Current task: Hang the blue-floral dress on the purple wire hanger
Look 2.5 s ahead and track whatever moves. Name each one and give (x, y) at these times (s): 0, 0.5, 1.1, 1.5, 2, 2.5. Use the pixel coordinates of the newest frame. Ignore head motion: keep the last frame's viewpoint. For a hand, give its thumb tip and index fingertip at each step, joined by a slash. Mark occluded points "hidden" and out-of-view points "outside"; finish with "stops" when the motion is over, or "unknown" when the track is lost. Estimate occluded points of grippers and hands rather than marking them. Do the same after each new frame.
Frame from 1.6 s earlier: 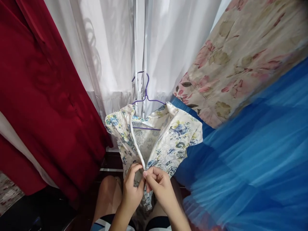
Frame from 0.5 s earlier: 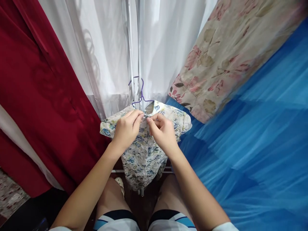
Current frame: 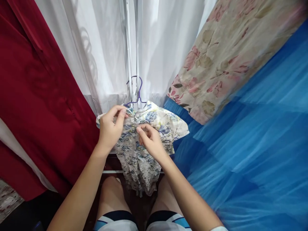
blue-floral white dress: (139, 146) (138, 149) (135, 143) (153, 154) (148, 181) (153, 186)
left hand: (124, 110)/(126, 110) (129, 116)/(131, 116) (93, 121)/(95, 123) (127, 144)/(129, 143) (149, 160)/(150, 151) (133, 194)/(129, 192)
right hand: (138, 129)/(138, 132) (137, 127)/(142, 134) (141, 146)/(147, 151) (171, 148)/(173, 155) (149, 172)/(146, 168) (158, 177)/(164, 178)

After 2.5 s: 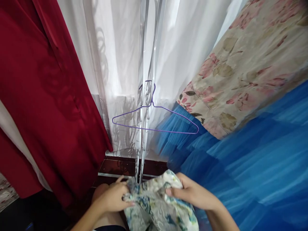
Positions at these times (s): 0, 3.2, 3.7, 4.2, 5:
blue-floral white dress: (160, 205) hidden hidden (127, 160) (135, 155)
purple wire hanger: (154, 117) hidden hidden (136, 114) (136, 114)

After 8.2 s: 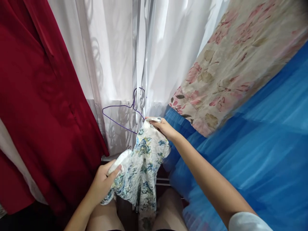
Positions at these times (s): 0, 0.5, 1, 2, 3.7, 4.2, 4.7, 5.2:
blue-floral white dress: (142, 164) (139, 156) (138, 156) (92, 199) (139, 164) (152, 155) (140, 153) (147, 160)
purple wire hanger: (129, 117) (129, 117) (133, 117) (103, 156) (149, 122) stops
left hand: (121, 166)/(123, 169) (101, 130)/(106, 130) (108, 112)/(108, 106) (134, 138)/(132, 137) (128, 185)/(126, 178) (149, 185)/(149, 183) (145, 192)/(153, 183) (144, 159)/(143, 147)
right hand: (151, 122)/(146, 119) (151, 125)/(146, 119) (158, 124)/(154, 123) (143, 173)/(143, 138) (151, 171)/(152, 183) (149, 179)/(151, 192) (155, 134)/(154, 142) (155, 132)/(155, 139)

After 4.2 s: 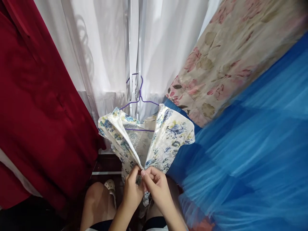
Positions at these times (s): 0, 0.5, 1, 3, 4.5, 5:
blue-floral white dress: (147, 146) (134, 144) (140, 151) (146, 146) (142, 187) (127, 162)
left hand: (144, 175)/(144, 173) (140, 182)/(148, 173) (138, 151)/(136, 139) unknown
right hand: (142, 170)/(145, 182) (149, 124)/(147, 133) (149, 122)/(149, 129) (143, 166)/(148, 172) (159, 161)/(164, 167) (152, 123)/(153, 126)

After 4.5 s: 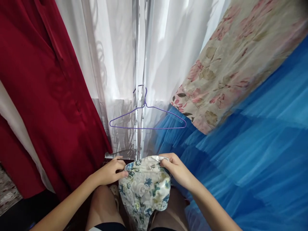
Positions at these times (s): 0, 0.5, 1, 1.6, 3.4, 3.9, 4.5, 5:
blue-floral white dress: (144, 187) (132, 163) (133, 150) (150, 154) hidden (125, 162) (128, 152) (131, 146)
purple wire hanger: (147, 117) (147, 117) (147, 117) (147, 117) hidden hidden (136, 117) (136, 117)
left hand: (127, 173)/(123, 177) (107, 136)/(106, 134) (124, 120)/(122, 121) (121, 120)/(119, 123) unknown
right hand: (160, 163)/(165, 169) (156, 129)/(157, 131) (152, 138)/(151, 141) (192, 121)/(189, 130) unknown

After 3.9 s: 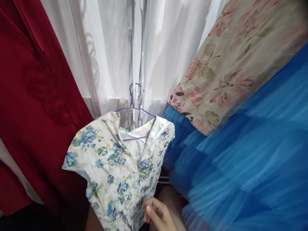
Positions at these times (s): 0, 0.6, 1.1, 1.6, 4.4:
blue-floral white dress: (123, 168) (125, 158) (129, 151) (123, 155) (135, 162)
right hand: (147, 206)/(144, 213) (143, 181)/(147, 193) (134, 177)/(138, 190) (134, 114)/(134, 123) (148, 123)/(144, 120)

